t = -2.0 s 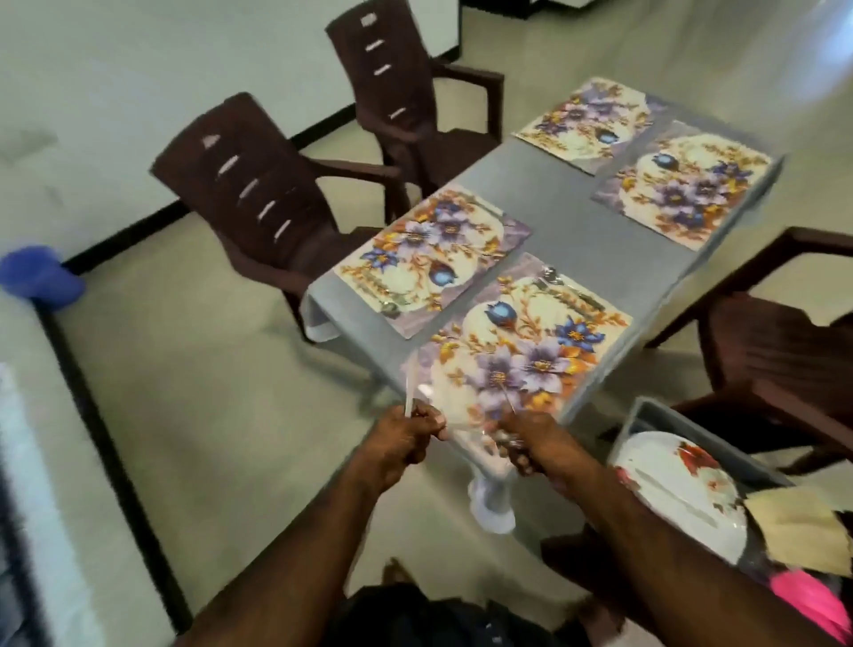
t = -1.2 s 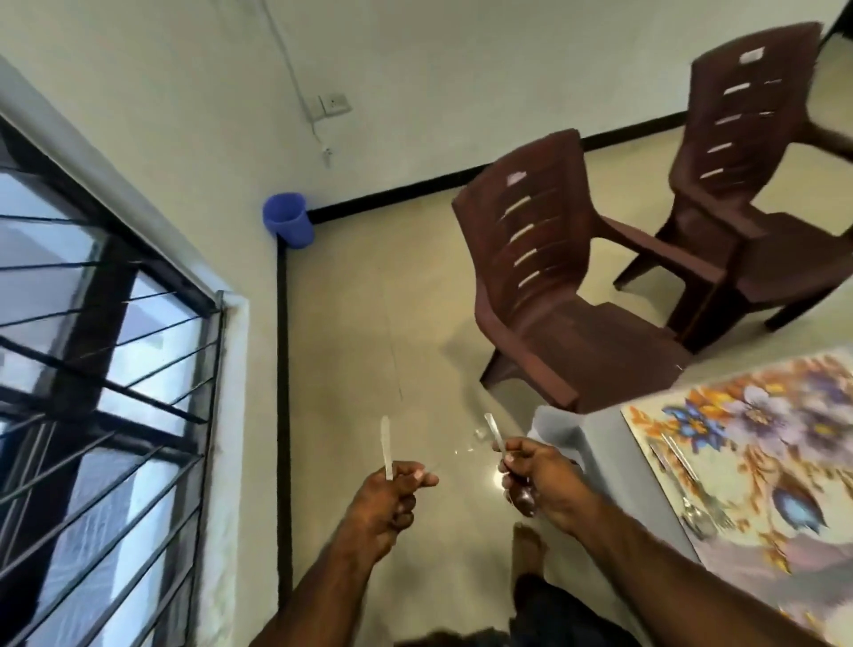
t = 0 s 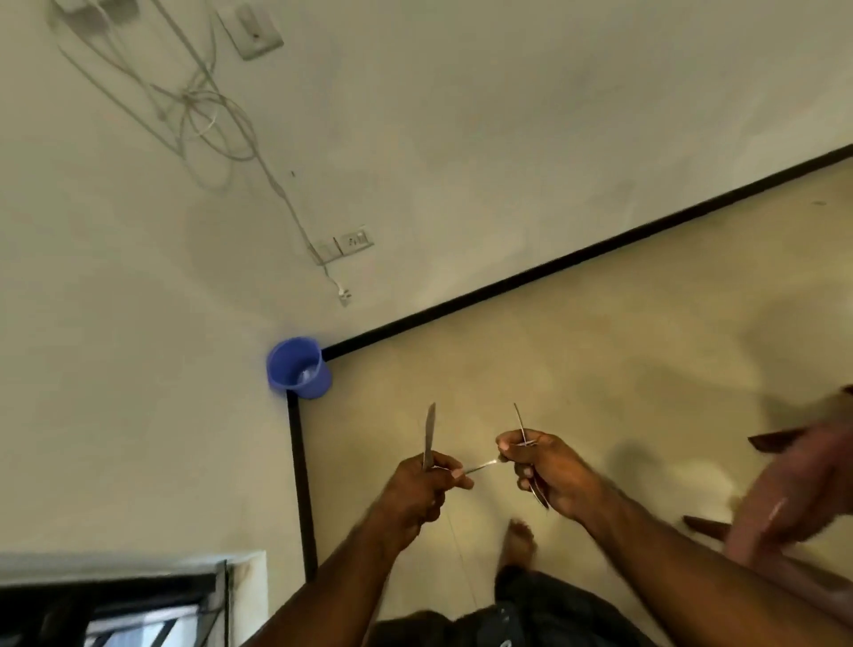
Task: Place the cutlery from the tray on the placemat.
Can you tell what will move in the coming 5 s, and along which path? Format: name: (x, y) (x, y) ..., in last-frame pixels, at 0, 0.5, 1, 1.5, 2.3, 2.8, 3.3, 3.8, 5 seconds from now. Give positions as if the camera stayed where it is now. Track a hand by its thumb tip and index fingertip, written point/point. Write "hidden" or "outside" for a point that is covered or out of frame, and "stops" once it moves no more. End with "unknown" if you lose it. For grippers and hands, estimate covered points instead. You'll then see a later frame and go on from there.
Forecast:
steel table knife: (429, 444) (504, 261) (638, 189) (793, 128) outside outside outside outside outside
steel fork: (485, 464) (553, 276) (708, 214) outside outside outside outside outside outside
steel spoon: (528, 454) (587, 282) (714, 223) outside outside outside outside outside outside
left hand: (457, 485)/(458, 483) (520, 265)/(520, 281) (638, 182)/(638, 194) (799, 117)/(804, 127) outside outside outside outside outside
right hand: (500, 458)/(496, 456) (570, 266)/(563, 275) (732, 200)/(713, 208) outside/(852, 136) outside outside outside outside outside

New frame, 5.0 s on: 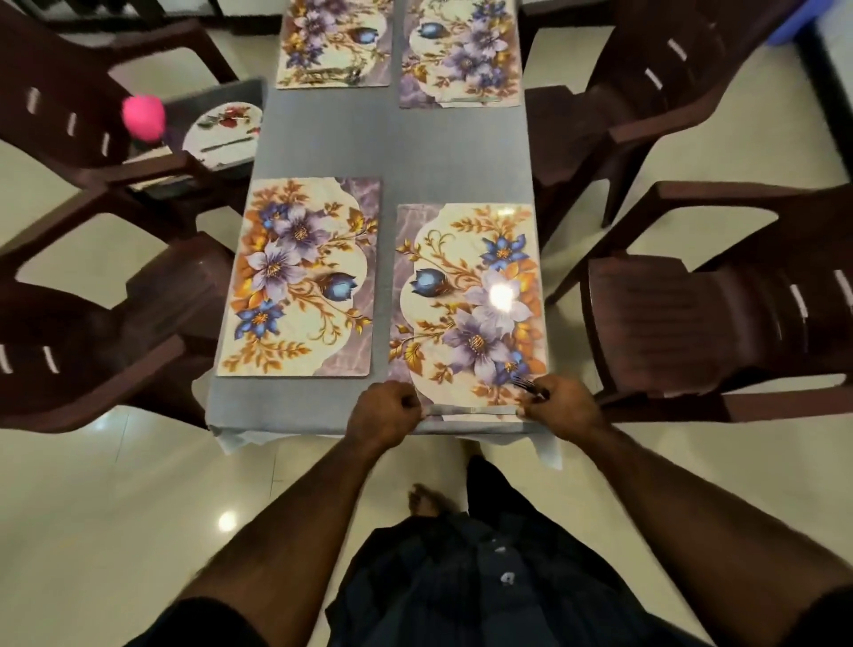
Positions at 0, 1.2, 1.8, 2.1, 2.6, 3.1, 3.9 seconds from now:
steel fork: (529, 388) (463, 281) (467, 213) (464, 211) stops
steel spoon: (544, 394) (513, 284) (504, 209) (504, 202) (489, 219) (474, 225) (469, 224)
left hand: (426, 409)/(418, 413) (414, 275)/(419, 279) (434, 215)/(432, 218) (435, 208)/(427, 219) (463, 245)/(464, 236) (433, 240)/(436, 229) (411, 216)/(405, 212)
right hand: (519, 415)/(531, 408) (493, 293)/(486, 285) (495, 217)/(498, 214) (489, 209)/(500, 208) (497, 191)/(498, 191) (504, 225)/(503, 226) (504, 221)/(508, 225)

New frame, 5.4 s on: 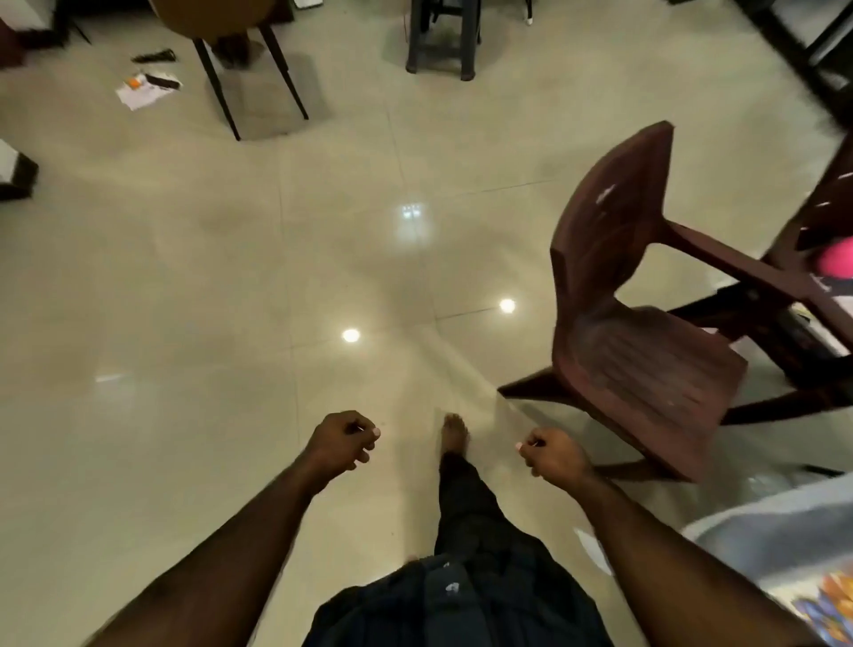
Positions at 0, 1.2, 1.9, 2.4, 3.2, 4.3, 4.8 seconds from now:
left hand: (374, 435)/(371, 440) (462, 53)/(458, 57) outside outside outside outside outside
right hand: (520, 449)/(529, 458) (551, 156)/(552, 165) (696, 83)/(696, 85) (793, 93)/(792, 91) outside outside outside

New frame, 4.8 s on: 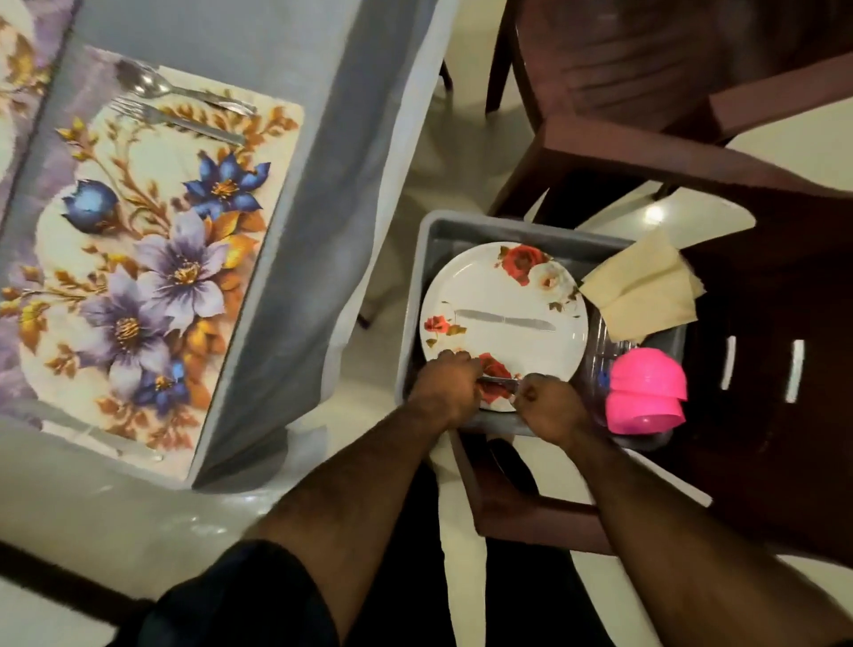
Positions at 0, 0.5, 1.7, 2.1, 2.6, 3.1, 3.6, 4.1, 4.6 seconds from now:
steel table knife: (505, 319) (505, 319) (522, 318) (515, 327) (523, 366) (576, 421) outside outside outside
steel fork: (497, 383) (503, 385) (488, 368) (487, 368) (492, 365) (552, 412) outside outside outside
steel spoon: (501, 380) (510, 380) (460, 312) (449, 320) (432, 335) (455, 407) (705, 646) outside outside
left hand: (478, 392)/(481, 368) (496, 385)/(490, 366) (474, 354)/(456, 349) (468, 358)/(447, 357) (452, 375)/(434, 372) (436, 479)/(433, 449) outside outside outside
right hand: (515, 404)/(518, 407) (532, 379)/(529, 377) (533, 353)/(537, 329) (528, 360)/(524, 341) (516, 383)/(519, 367) (555, 423)/(539, 427) outside outside outside

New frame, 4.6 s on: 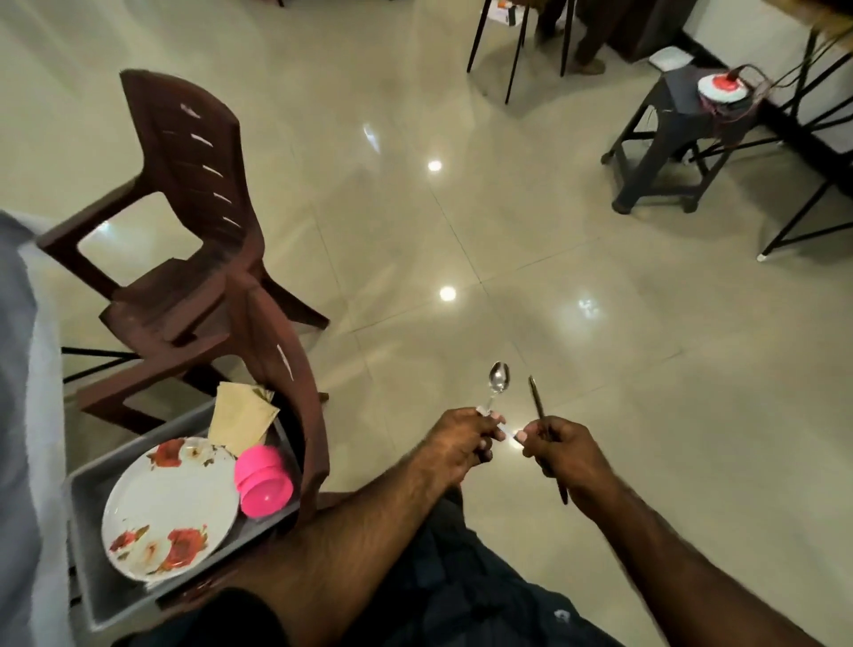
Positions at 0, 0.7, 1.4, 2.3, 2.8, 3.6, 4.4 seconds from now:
steel table knife: (546, 434) (506, 160) (365, 69) outside outside outside outside
steel fork: (504, 430) (454, 203) (342, 101) (188, 25) (46, 29) outside outside
steel spoon: (493, 395) (435, 169) (327, 72) (162, 7) (10, 16) outside outside
left hand: (496, 423)/(502, 427) (433, 171)/(450, 181) (349, 79)/(346, 79) (174, 10)/(183, 12) (22, 7)/(38, 19) outside outside
right hand: (518, 437)/(525, 441) (505, 159)/(498, 172) (380, 71)/(378, 72) outside outside outside outside

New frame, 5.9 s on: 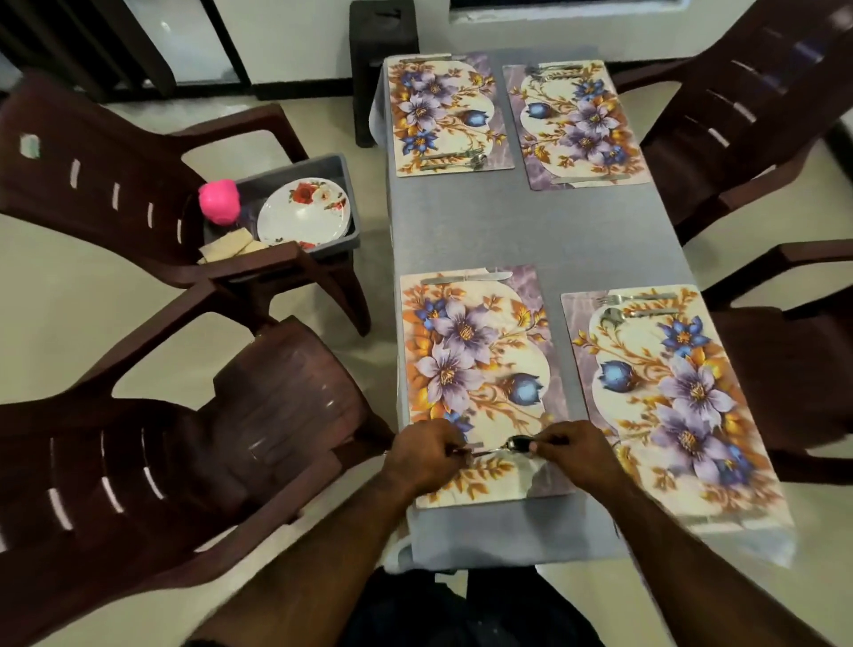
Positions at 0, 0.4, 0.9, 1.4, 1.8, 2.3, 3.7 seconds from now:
steel fork: (449, 450) (455, 481) (467, 444) (525, 428) (516, 434) (507, 461) (453, 564)
steel spoon: (494, 447) (506, 480) stops
left hand: (472, 452)/(463, 441) (478, 486)/(462, 480) (462, 434)/(470, 443) (488, 408)/(499, 414) (468, 431)/(469, 428) (459, 466)/(458, 462) outside
right hand: (531, 450)/(537, 455) (550, 480)/(556, 491) (555, 454)/(567, 468) (553, 410)/(533, 430) (542, 434)/(539, 433) (543, 455)/(544, 459) outside

